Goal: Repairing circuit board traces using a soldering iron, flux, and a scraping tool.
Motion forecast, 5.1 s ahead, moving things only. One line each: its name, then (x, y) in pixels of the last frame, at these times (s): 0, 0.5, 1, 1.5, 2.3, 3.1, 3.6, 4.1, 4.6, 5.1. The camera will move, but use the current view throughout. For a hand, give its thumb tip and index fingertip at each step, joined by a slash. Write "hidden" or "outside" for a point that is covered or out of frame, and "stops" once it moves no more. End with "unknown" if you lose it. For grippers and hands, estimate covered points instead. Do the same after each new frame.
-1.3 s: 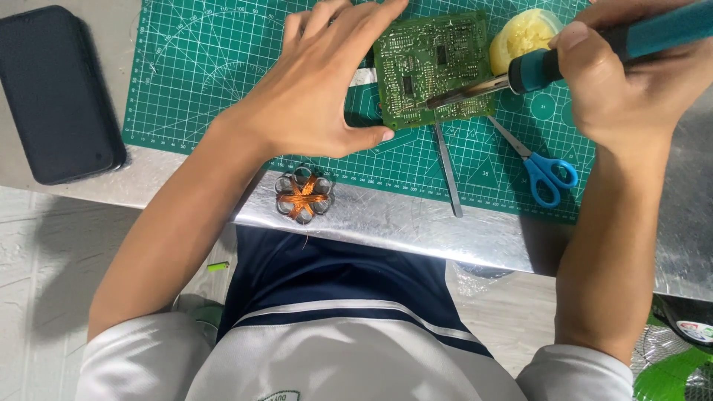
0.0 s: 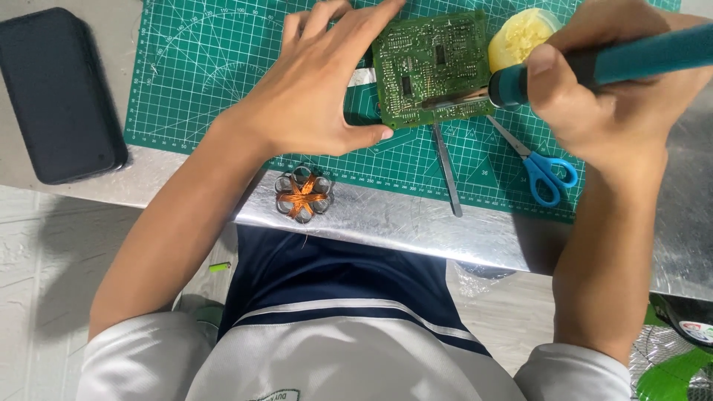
right hand: (533, 63)/(546, 57) (554, 41)/(561, 56) (549, 45)/(560, 56) (535, 60)/(551, 56) (544, 49)/(560, 58) (536, 55)/(552, 58) (540, 55)/(556, 59) (542, 48)/(560, 59) (541, 51)/(558, 57) (536, 54)/(552, 56)

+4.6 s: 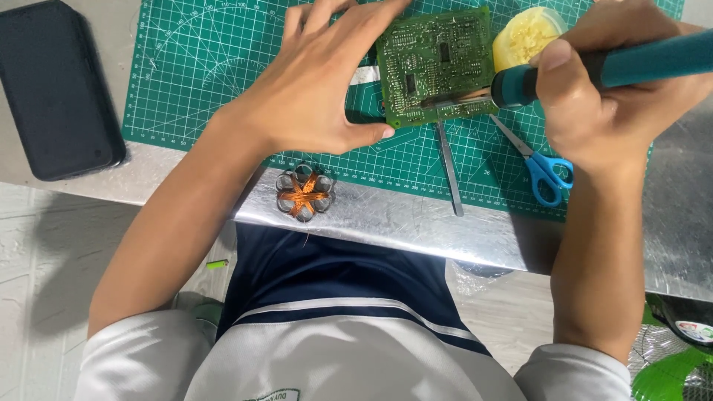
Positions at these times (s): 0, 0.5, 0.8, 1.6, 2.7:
right hand: (549, 50)/(565, 56) (544, 52)/(559, 54) (542, 54)/(555, 59) (564, 37)/(563, 52) (556, 33)/(552, 52)

